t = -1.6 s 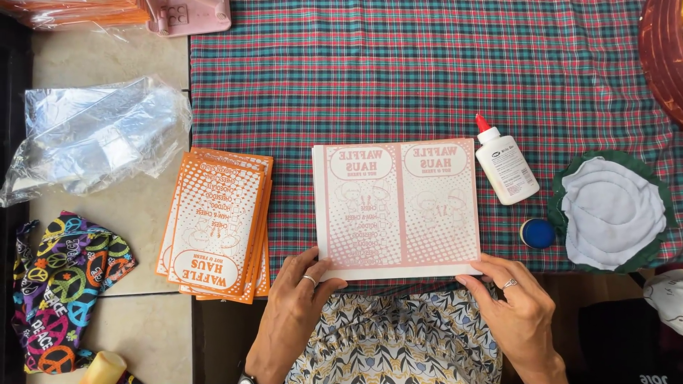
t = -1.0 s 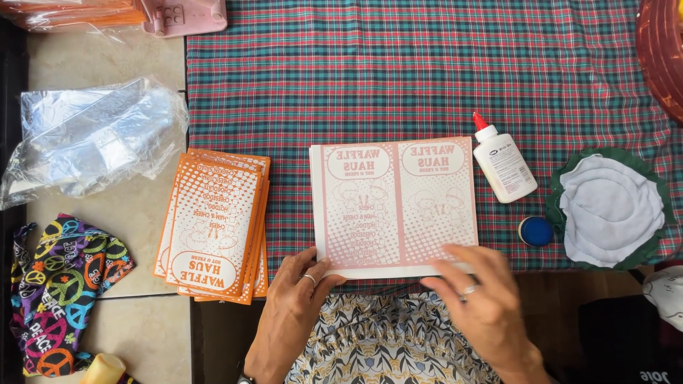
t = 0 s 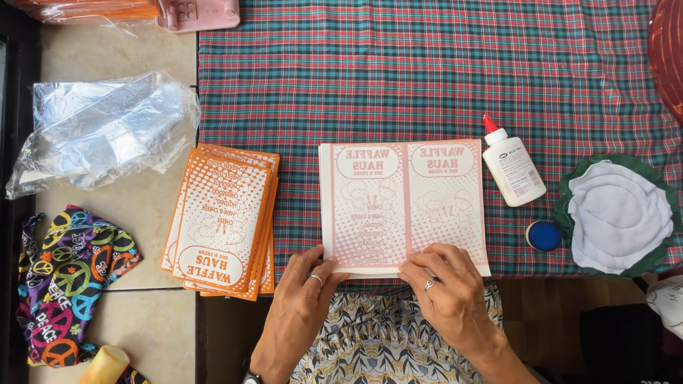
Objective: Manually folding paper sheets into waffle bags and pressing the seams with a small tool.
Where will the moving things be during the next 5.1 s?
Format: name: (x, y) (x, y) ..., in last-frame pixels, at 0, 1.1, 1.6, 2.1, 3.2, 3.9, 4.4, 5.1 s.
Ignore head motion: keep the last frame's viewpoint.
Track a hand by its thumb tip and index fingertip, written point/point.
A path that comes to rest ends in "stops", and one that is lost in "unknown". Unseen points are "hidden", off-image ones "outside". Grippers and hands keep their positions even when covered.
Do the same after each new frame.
printed Waffle Haus paper sheet: (407, 205) (409, 201) (408, 197) (408, 193) (410, 194) (408, 194) (412, 196) (415, 193)
left hand: (341, 275)/(333, 259) (341, 260)/(336, 259) (341, 256)/(336, 259) (339, 254)/(332, 260) (394, 302)/(387, 258) (391, 329)/(402, 255) (387, 323)/(417, 253) (364, 270)/(424, 249)
right hand: (399, 270)/(402, 265) (403, 260)/(413, 256) (403, 258)/(414, 256) (404, 255)/(413, 254) (404, 253)/(414, 252) (422, 254)/(433, 250) (442, 254)/(450, 252) (447, 258)/(462, 252)

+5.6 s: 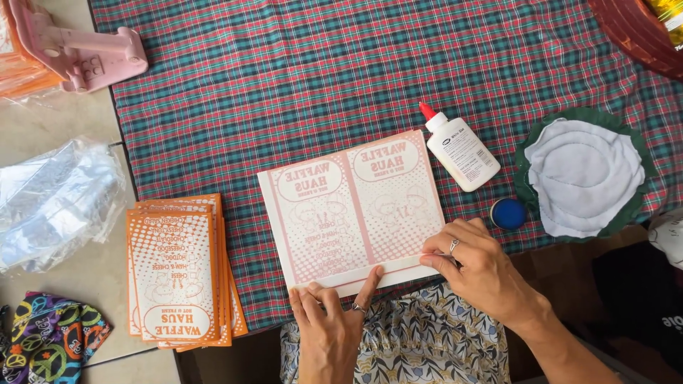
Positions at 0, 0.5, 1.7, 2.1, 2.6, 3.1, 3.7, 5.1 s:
small round blue pressing tool: (508, 213) (508, 213) (387, 283) (392, 280) (421, 272) (375, 287) (323, 294) hidden
left hand: (331, 298)/(380, 268) (329, 299)/(378, 268) (332, 306)/(367, 274) (334, 308)/(368, 275) (328, 315)/(349, 283) (356, 316)/(329, 286) (355, 311)/(321, 297) (272, 294)/(259, 281)
right hand: (420, 258)/(429, 257) (436, 254)/(445, 240) (382, 294)/(385, 279) (377, 298)/(380, 279) (406, 289)/(413, 274) (363, 310)/(364, 280) (358, 305)/(351, 290) (369, 293)/(361, 284)

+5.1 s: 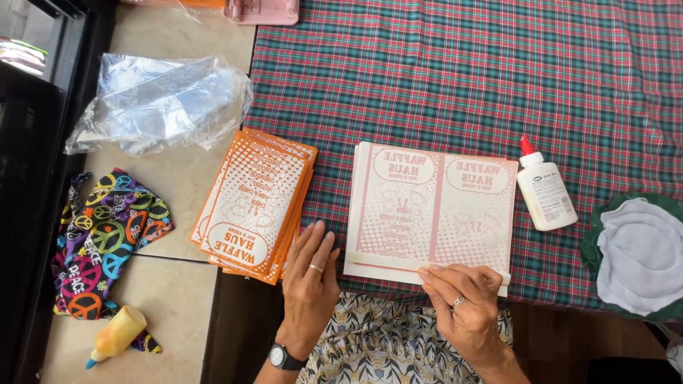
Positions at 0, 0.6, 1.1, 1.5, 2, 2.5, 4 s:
printed Waffle Haus paper sheet: (437, 214) (435, 215) (439, 217) (424, 222) (420, 194) (419, 195) (413, 197)
left hand: (335, 251)/(334, 234) (357, 267)/(357, 261) (372, 268)/(367, 264) (360, 287)/(374, 274) (423, 272)/(428, 265) (418, 277)/(434, 272) (459, 267)/(448, 268)
right hand: (423, 284)/(421, 272) (419, 286)/(417, 274) (412, 271)/(417, 267) (445, 282)/(444, 273) (477, 274)/(475, 269) (467, 284)/(473, 274) (474, 272)/(485, 277)

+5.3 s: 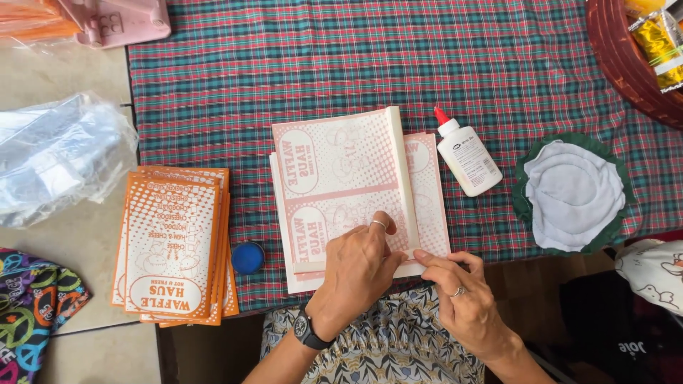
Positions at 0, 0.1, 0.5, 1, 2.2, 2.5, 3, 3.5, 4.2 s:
left hand: (399, 251)/(390, 234) (398, 259)/(388, 238) (338, 270)/(322, 268) (314, 264)/(295, 271) (315, 256)/(292, 268) (312, 254)/(280, 260) (308, 283)/(321, 259) (310, 265)/(304, 252) (351, 275)/(334, 253)
right hand: (437, 273)/(424, 276) (429, 279)/(419, 276) (396, 290)/(390, 263) (391, 283)/(383, 262) (400, 274)/(385, 257) (400, 274)/(382, 259) stops

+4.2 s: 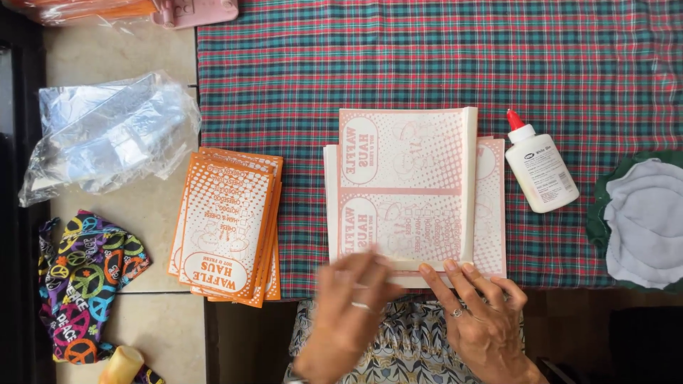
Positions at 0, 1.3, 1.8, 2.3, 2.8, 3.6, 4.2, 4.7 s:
printed Waffle Haus paper sheet: (406, 191) (403, 194) (402, 195) (402, 195) (405, 201) (398, 201) (383, 214) (376, 221)
small round blue pressing tool: hidden (302, 269) (296, 269) (307, 273) (429, 286) (464, 309) (457, 262) (499, 191)
left hand: (398, 285)/(386, 262) (326, 266)/(316, 251) (318, 263)/(313, 253) (331, 270)/(319, 255) (438, 306)/(418, 284) (406, 306)/(394, 279) (435, 311)/(437, 298) (435, 316)/(433, 308)
right hand: (444, 289)/(428, 270) (483, 297)/(463, 270) (486, 293)/(465, 266) (489, 295)/(459, 271) (439, 313)/(436, 279) (437, 301)/(446, 286) (430, 254)/(446, 247) (461, 181)/(492, 184)

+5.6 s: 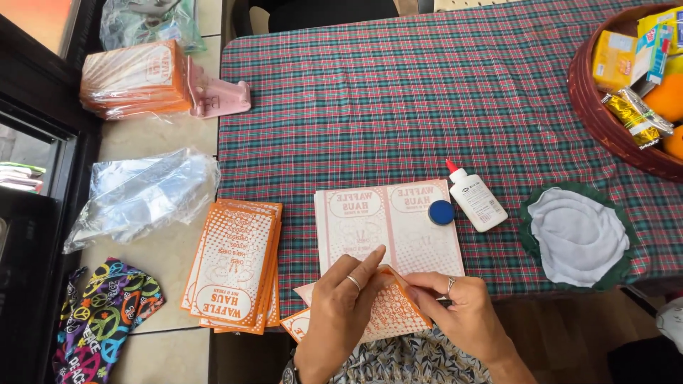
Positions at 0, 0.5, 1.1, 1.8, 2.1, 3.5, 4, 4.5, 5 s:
printed Waffle Haus paper sheet: (374, 311) (375, 303) (369, 316) (380, 315) (383, 315) (382, 235) stops
left hand: (387, 277)/(382, 246) (370, 268)/(369, 264) (371, 269)/(367, 270) (384, 285)/(379, 276) (386, 288)/(382, 281) (366, 295)/(370, 282) (364, 277)/(367, 275) (370, 284)/(367, 248) (369, 281)/(366, 245)
right hand: (408, 293)/(401, 280) (429, 308)/(412, 292) (427, 326)/(426, 322) (444, 316)/(444, 313) (442, 317)/(444, 314) (421, 284)/(410, 276) (420, 285)/(406, 277) (419, 288)/(406, 280) (436, 219)/(444, 213)

